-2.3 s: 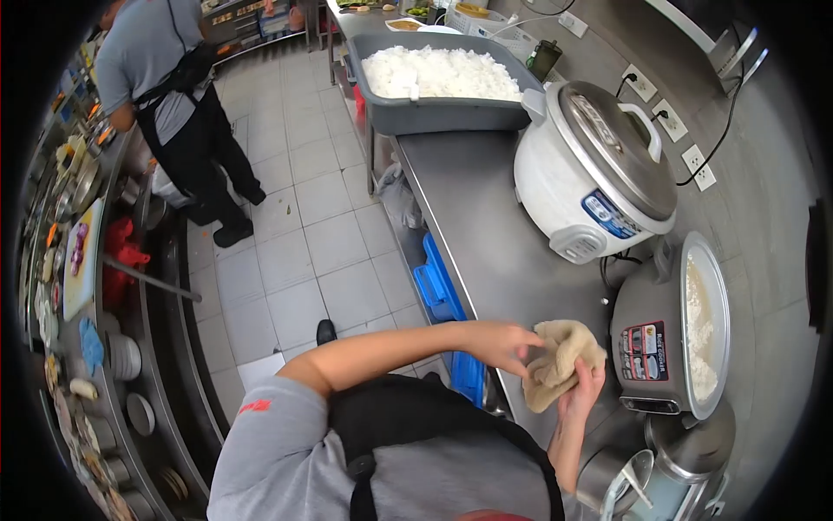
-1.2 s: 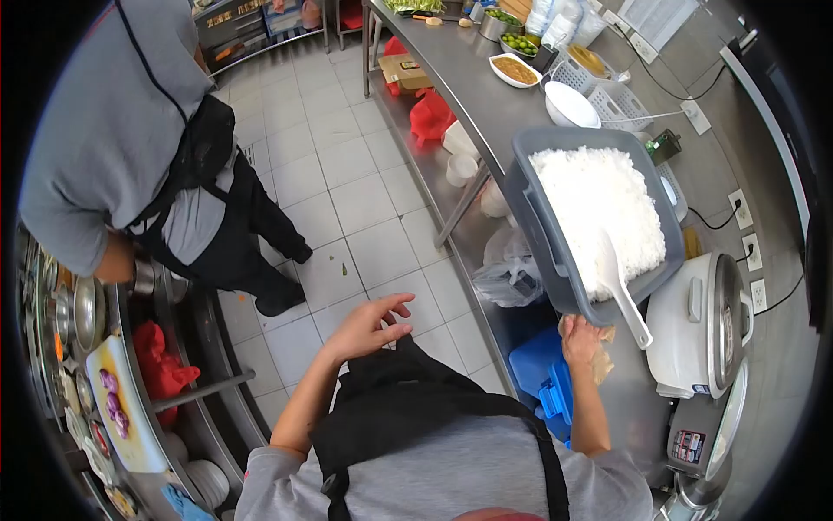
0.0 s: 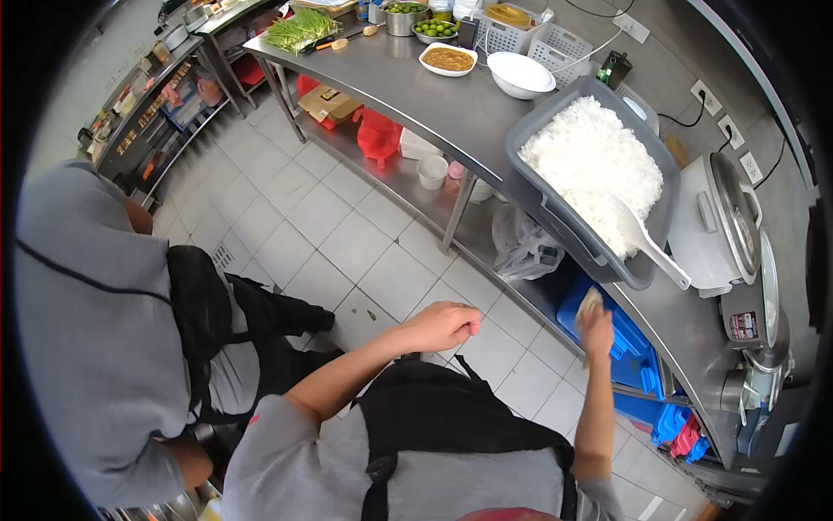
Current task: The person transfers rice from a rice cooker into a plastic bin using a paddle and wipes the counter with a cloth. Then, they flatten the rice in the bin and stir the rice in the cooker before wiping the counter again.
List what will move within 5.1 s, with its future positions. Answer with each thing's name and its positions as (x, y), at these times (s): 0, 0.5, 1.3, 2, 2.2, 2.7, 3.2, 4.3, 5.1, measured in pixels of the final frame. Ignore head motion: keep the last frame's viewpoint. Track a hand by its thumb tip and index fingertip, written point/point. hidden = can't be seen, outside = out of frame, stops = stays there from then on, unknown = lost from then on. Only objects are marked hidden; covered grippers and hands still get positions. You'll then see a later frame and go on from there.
beige cloth: (590, 310) (565, 447) hidden hidden hidden hidden (542, 452) (709, 410) (706, 460)
left hand: (468, 331)/(468, 328) (585, 434)/(589, 418) (577, 392)/(579, 380) (571, 317)/(572, 290) (573, 303)/(572, 268) (593, 266)/(567, 245) (611, 303)/(606, 301) (688, 415)/(688, 411) (740, 396)/(739, 393)
right hand: (584, 313)/(596, 304) (573, 449)/(574, 451) (566, 447)/(563, 452) (560, 447)/(557, 453) (558, 447)/(555, 453) (558, 447)/(555, 451) (552, 450)/(548, 451) (721, 413)/(725, 411) (723, 453)/(724, 455)

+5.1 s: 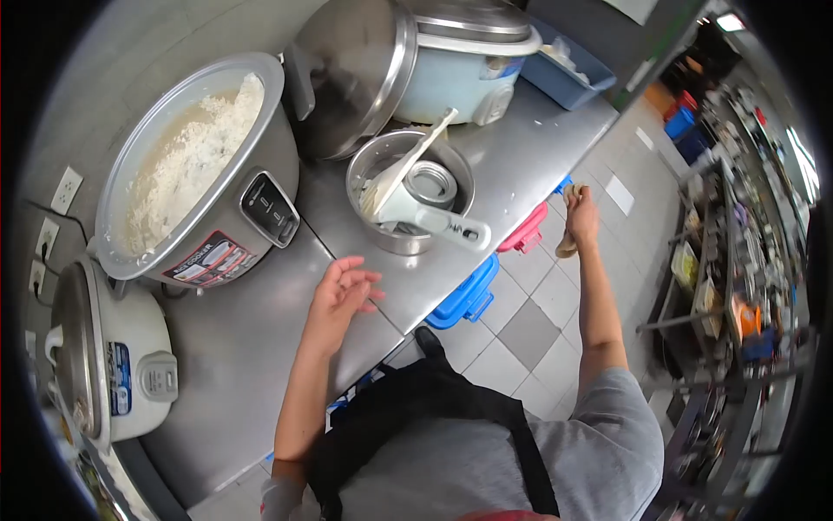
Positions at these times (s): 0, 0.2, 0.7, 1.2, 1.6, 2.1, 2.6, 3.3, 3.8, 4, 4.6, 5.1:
beige cloth: (569, 221) (534, 175) (410, 286) (260, 367) (247, 390) (188, 363) (275, 360) stops
left hand: (366, 282)/(367, 264) (390, 231)/(387, 234) (362, 265)/(353, 259) (257, 443)/(237, 429) (238, 457)/(223, 434) (134, 386)/(149, 368) (107, 286)/(115, 275) (105, 244)/(106, 250) (105, 325)/(91, 314) (182, 466)/(161, 442) outside outside
right hand: (571, 199)/(577, 194) (509, 171)/(516, 159) (395, 304)/(389, 295) (195, 409)/(206, 412) (157, 406)/(162, 410) (212, 199)/(231, 190) (278, 62)/(302, 71) (277, 63)/(282, 71) (167, 72)/(177, 45) (51, 303)/(43, 275) outside/(150, 518) outside

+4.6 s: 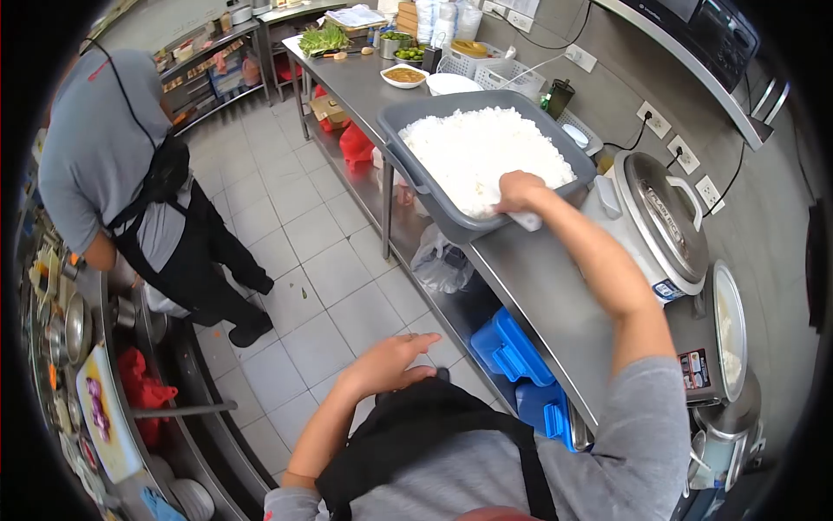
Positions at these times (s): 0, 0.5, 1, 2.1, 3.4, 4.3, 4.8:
white slotted rice paddle: (501, 203) (439, 129) (519, 131) (483, 122) (528, 146) (530, 118) (505, 147)
left hand: (431, 370)/(440, 335) (410, 240)/(419, 212) (399, 168)/(400, 144) (396, 160)/(386, 145) (396, 160)/(386, 146) (402, 161)/(391, 148) (402, 163)/(391, 150)
right hand: (499, 204)/(513, 197) (468, 140)/(471, 133) (534, 145)/(537, 142) (510, 133)/(508, 131) (549, 163)/(556, 163) (563, 126)/(562, 125) (559, 170)/(559, 166)

